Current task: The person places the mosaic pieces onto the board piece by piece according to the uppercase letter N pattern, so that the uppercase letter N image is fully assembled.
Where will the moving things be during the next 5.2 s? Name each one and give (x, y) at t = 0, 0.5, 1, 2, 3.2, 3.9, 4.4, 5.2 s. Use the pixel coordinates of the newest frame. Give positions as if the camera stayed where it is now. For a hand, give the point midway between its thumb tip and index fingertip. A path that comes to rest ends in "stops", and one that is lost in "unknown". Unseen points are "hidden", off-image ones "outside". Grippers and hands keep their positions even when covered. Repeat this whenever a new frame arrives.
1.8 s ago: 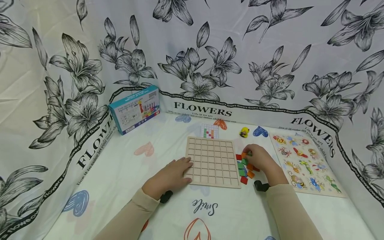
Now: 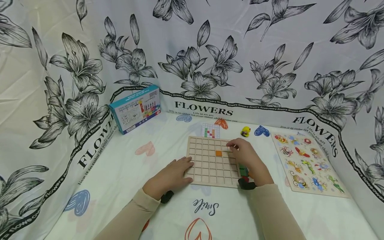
orange square tile: hidden (251, 166) (251, 164) (219, 156) (219, 159) stops
orange square tile: (252, 174) (252, 174) (252, 174) hidden hidden (251, 174) (250, 169) (219, 162)
right hand: (225, 148) (248, 167) (247, 167) (216, 154) (225, 155) (247, 176) (246, 170) (216, 162)

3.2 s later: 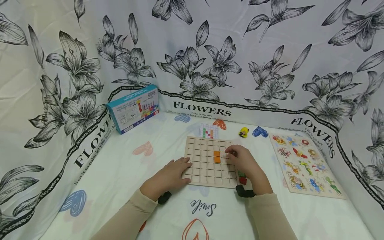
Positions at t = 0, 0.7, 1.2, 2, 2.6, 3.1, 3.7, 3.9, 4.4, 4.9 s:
orange square tile: hidden (249, 174) (248, 170) (217, 163) (217, 166) stops
red square tile: (256, 168) (256, 168) (256, 168) (256, 168) (256, 168) (256, 168) (257, 167) (257, 167) (224, 168) (218, 172)
right hand: (223, 155) (245, 176) (244, 171) (214, 163) (213, 166) (220, 160) (252, 169) (251, 170) (222, 167) (214, 172)

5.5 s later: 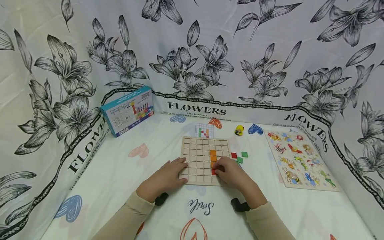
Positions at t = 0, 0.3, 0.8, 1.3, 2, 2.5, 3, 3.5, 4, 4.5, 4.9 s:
red square tile: (239, 178) (239, 178) (240, 177) (219, 166) (207, 164) stops
red square tile: (234, 155) (234, 155) (234, 155) (234, 155) (234, 155) (234, 155) (233, 154) (234, 154) (201, 155) (199, 156) (198, 157)
right hand: (211, 171) (235, 168) (235, 180) (216, 166) (202, 165) (202, 165) (229, 154) (229, 155) (198, 154) (195, 155) (195, 158)

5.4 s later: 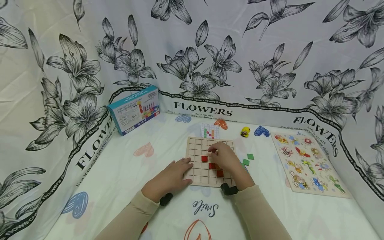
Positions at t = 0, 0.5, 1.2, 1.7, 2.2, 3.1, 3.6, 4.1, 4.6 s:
green square tile: (250, 157) (250, 156) (241, 153) (199, 148) (198, 150) stops
right hand: (206, 154) (248, 155) (237, 153) (195, 148) (194, 149) (195, 152) (227, 147) (243, 162) (243, 163)

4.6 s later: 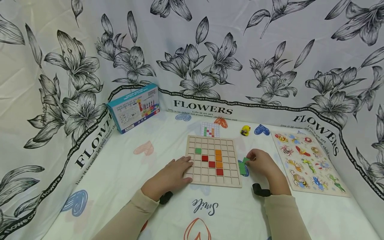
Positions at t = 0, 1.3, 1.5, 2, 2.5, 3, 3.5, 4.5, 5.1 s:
green square tile: (245, 161) (197, 156) stops
green square tile: (242, 165) (242, 165) (242, 165) (242, 165) (242, 165) (242, 165) (242, 165) (197, 159) (196, 163)
right hand: (243, 162) (194, 155) (194, 156) (201, 153) (237, 165) (236, 169) (238, 168) (194, 159) (192, 163)

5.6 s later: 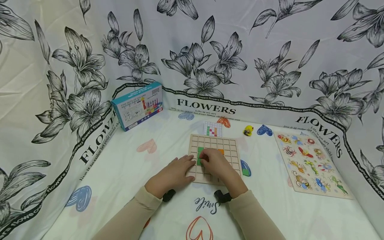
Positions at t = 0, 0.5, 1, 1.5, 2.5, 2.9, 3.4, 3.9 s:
green square tile: hidden hidden hidden (246, 172) (229, 160) (198, 166) (199, 169) hidden
right hand: (195, 161) (196, 161) (211, 149) (241, 169) (225, 160) (195, 165) (196, 167) unknown

